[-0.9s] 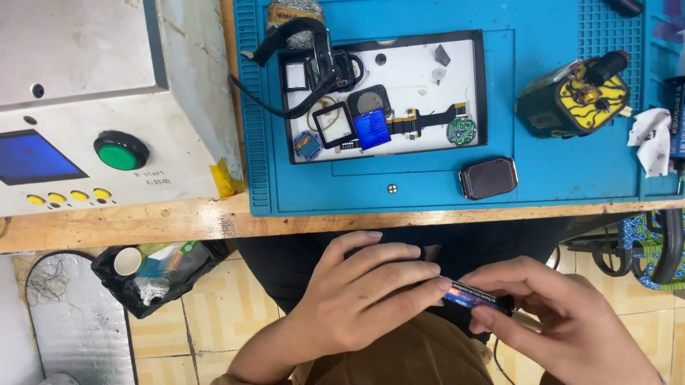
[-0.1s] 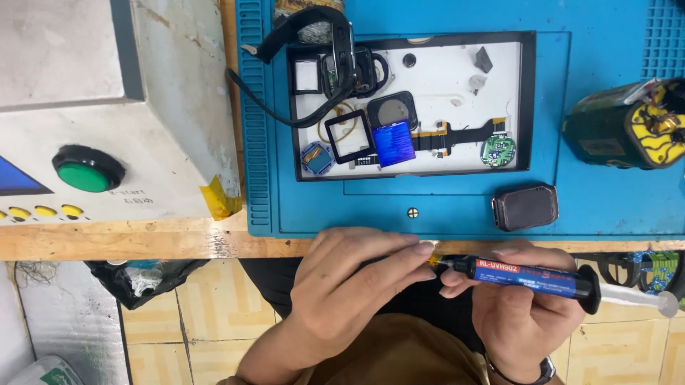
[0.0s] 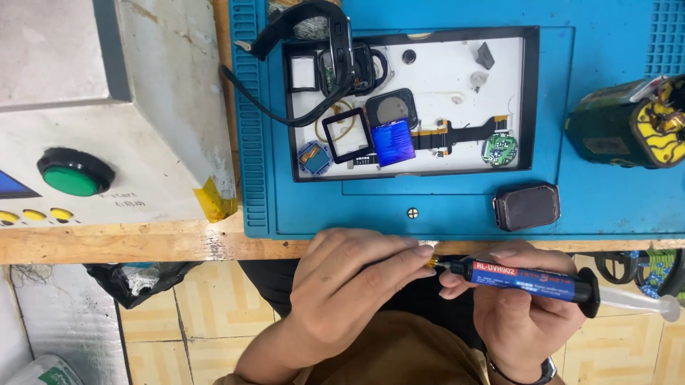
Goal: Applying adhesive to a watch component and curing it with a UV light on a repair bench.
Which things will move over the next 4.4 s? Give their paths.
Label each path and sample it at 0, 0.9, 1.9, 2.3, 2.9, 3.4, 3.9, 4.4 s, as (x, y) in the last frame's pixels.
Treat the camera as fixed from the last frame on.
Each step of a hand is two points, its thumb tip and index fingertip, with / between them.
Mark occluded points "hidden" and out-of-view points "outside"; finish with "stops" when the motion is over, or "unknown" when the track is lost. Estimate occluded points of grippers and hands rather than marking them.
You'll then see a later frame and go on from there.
blue-labelled UV adhesive syringe: (532, 281) (514, 269) (493, 256) (495, 256) (495, 256) (496, 258) (500, 264) (505, 267)
left hand: (433, 269)/(429, 253) (385, 278)/(402, 269) (372, 282)/(403, 247) (373, 288)/(400, 251) (369, 286)/(397, 253) (365, 291)/(399, 251) stops
right hand: (514, 289)/(502, 255) (484, 248)/(525, 246) (471, 250)/(508, 245) (472, 255)/(513, 243) (480, 255)/(515, 246) (485, 256)/(518, 244) (496, 270)/(521, 253) (503, 275)/(530, 256)

